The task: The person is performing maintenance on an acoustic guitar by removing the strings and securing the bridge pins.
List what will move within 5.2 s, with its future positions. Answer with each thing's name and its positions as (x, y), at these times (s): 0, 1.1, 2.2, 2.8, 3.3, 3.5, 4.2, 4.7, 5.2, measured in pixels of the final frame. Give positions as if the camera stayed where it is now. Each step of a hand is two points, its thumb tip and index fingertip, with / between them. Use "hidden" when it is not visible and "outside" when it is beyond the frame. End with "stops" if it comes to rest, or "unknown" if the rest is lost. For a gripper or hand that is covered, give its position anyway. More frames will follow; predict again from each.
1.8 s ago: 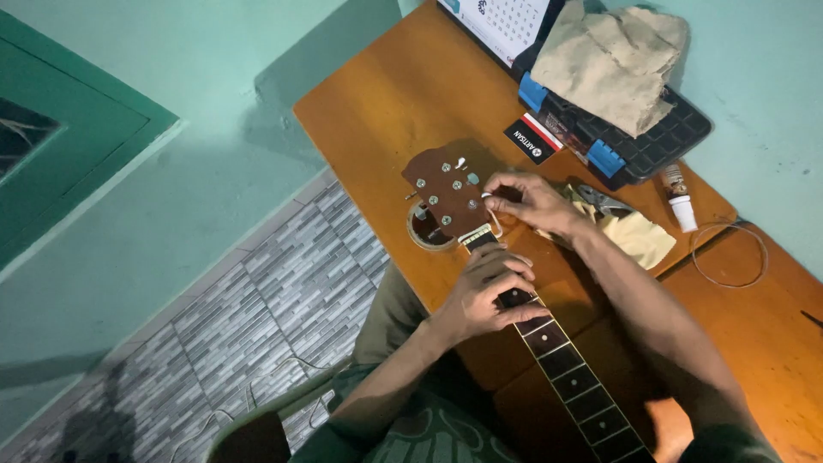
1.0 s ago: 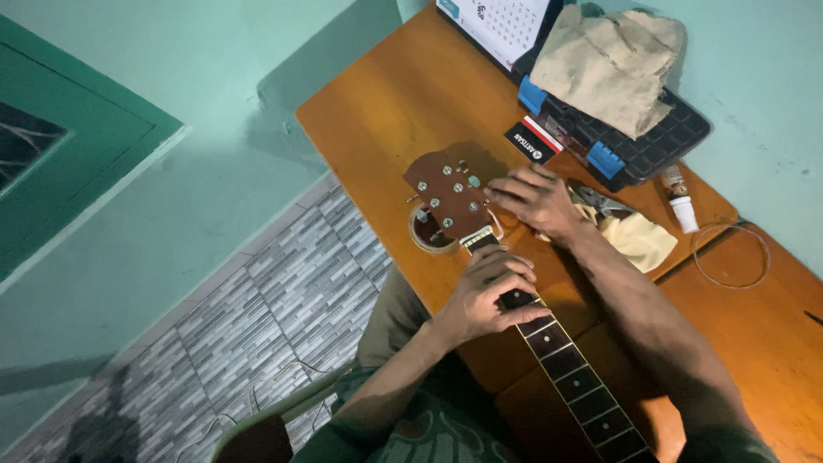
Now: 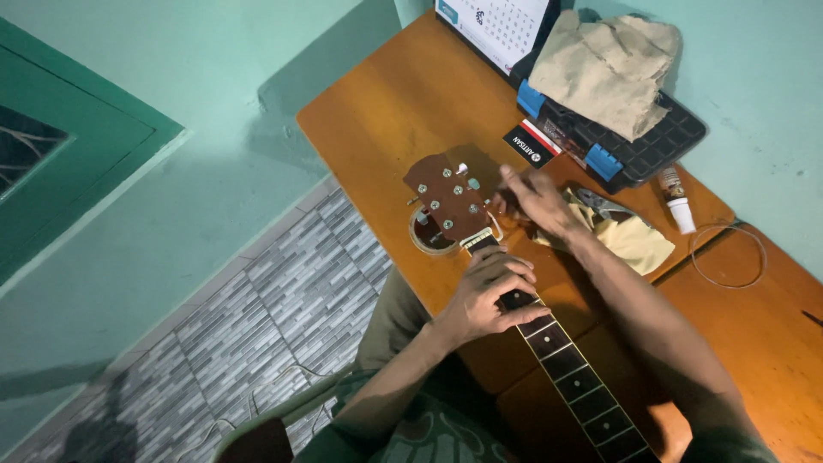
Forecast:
left hand: (549, 315)/(534, 295) (546, 299)/(524, 292) (540, 290)/(530, 288) (509, 260)/(509, 254) (472, 197)/(478, 199) (474, 184)/(481, 187) (526, 298)/(524, 284) (529, 276)/(529, 274) (539, 292)/(522, 293)
right hand: (501, 170)/(497, 200) (485, 209)/(477, 201) (484, 192)/(490, 215) (506, 193)/(494, 194) (509, 187)/(500, 201) (490, 194)/(489, 218) (489, 209)/(486, 208) (493, 216)/(492, 224) (485, 207)/(483, 207)

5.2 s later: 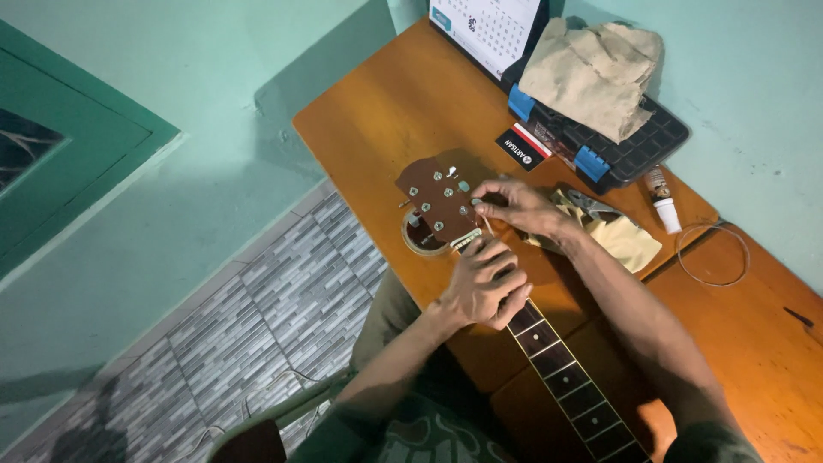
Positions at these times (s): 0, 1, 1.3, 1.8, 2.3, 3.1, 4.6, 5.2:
right hand: (477, 208)/(475, 208) (485, 186)/(482, 206) (475, 212)/(472, 206) (475, 202)/(482, 215) (479, 217)/(474, 205) (484, 195)/(484, 209) (482, 211)/(476, 203) (482, 209)/(477, 204)

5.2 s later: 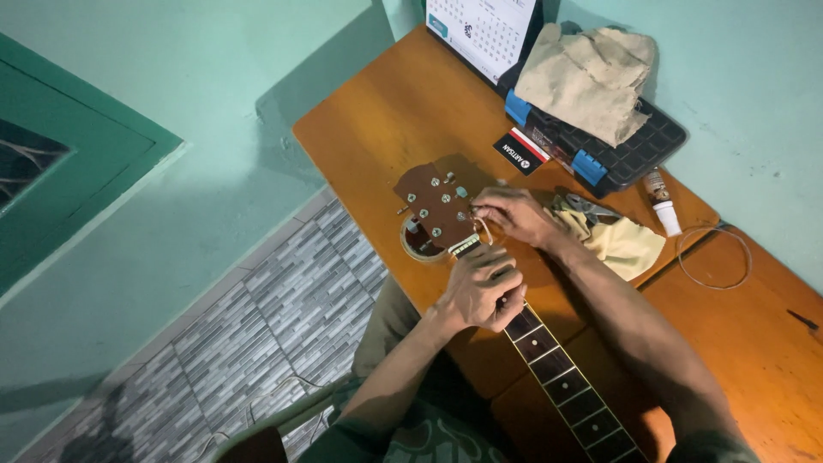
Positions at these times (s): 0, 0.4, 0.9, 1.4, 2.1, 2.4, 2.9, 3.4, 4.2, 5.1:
right hand: (480, 213)/(476, 208) (480, 218)/(470, 212) (474, 219)/(464, 201) (476, 206)/(472, 206) (485, 214)/(470, 207) (476, 203)/(477, 222) (474, 208)/(490, 223) (477, 214)/(472, 209) (475, 213)/(468, 208) (475, 215)/(468, 193)

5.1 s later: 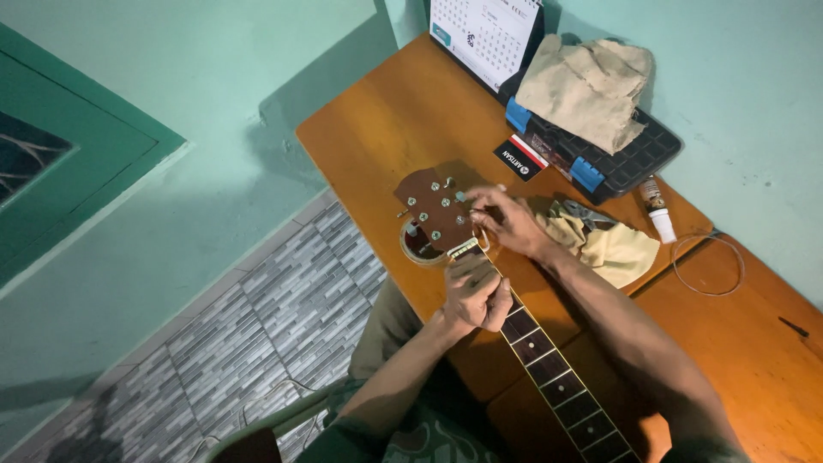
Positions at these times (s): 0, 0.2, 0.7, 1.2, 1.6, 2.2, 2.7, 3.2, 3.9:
right hand: (473, 218)/(467, 197) (471, 216)/(465, 213) (469, 217)/(470, 212) (473, 229)/(466, 213) (473, 217)/(468, 210) (472, 220)/(472, 209) (476, 220)/(471, 216) (469, 213)/(471, 208) (469, 211)/(481, 223)

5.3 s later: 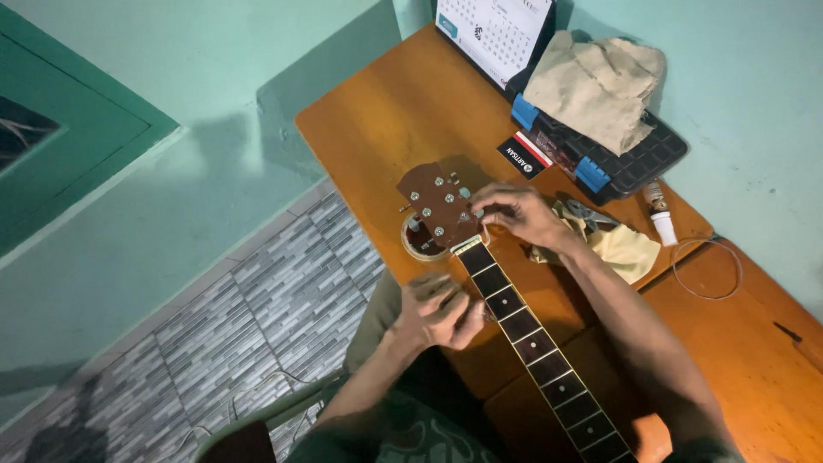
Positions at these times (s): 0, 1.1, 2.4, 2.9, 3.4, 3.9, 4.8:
left hand: (475, 305)/(454, 320) (480, 312)/(462, 330) (491, 325)/(462, 347) (490, 323)/(462, 344) (485, 347)/(453, 368) (399, 317)/(393, 350) (419, 290)/(408, 307)
right hand: (481, 220)/(473, 211) (495, 194)/(495, 195) (487, 227)/(466, 218) (497, 221)/(491, 216) (502, 208)/(497, 189) (481, 199)/(479, 211) (480, 205)/(480, 206)

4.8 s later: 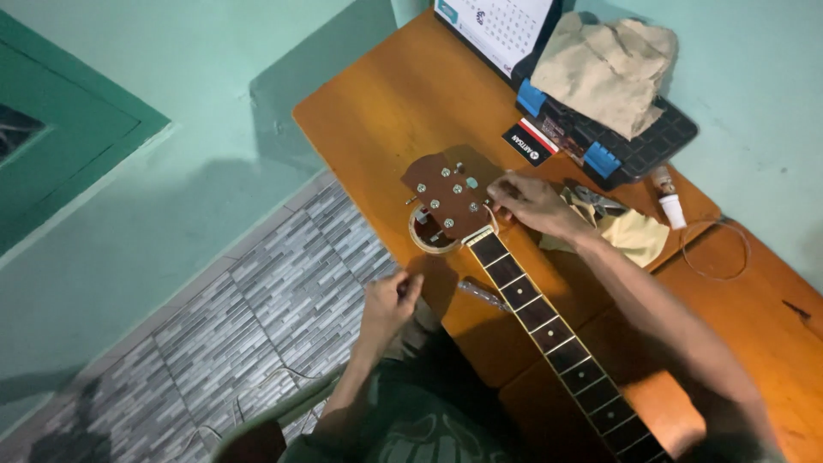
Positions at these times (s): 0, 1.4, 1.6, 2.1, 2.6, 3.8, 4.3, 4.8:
acoustic guitar: (550, 333) outside outside (622, 405) (631, 395) (649, 387) (628, 369) (631, 441)
cream mug with dark interior: (433, 230) (421, 253) (416, 242) (386, 156) (382, 139) (376, 162) stops
left hand: (431, 282)/(420, 300) (443, 248)/(427, 209) (439, 244)/(425, 201) (404, 160)/(383, 120) (400, 144)/(381, 106) (429, 249)/(423, 225) (393, 151)/(383, 124) (425, 241)/(418, 227)
right hand: (492, 195)/(490, 195) (619, 424)/(629, 404) (596, 414)/(606, 397) (515, 299)/(531, 286) (510, 284)/(525, 274) (522, 283)/(532, 272) (520, 261)/(521, 251) outside/(366, 458)

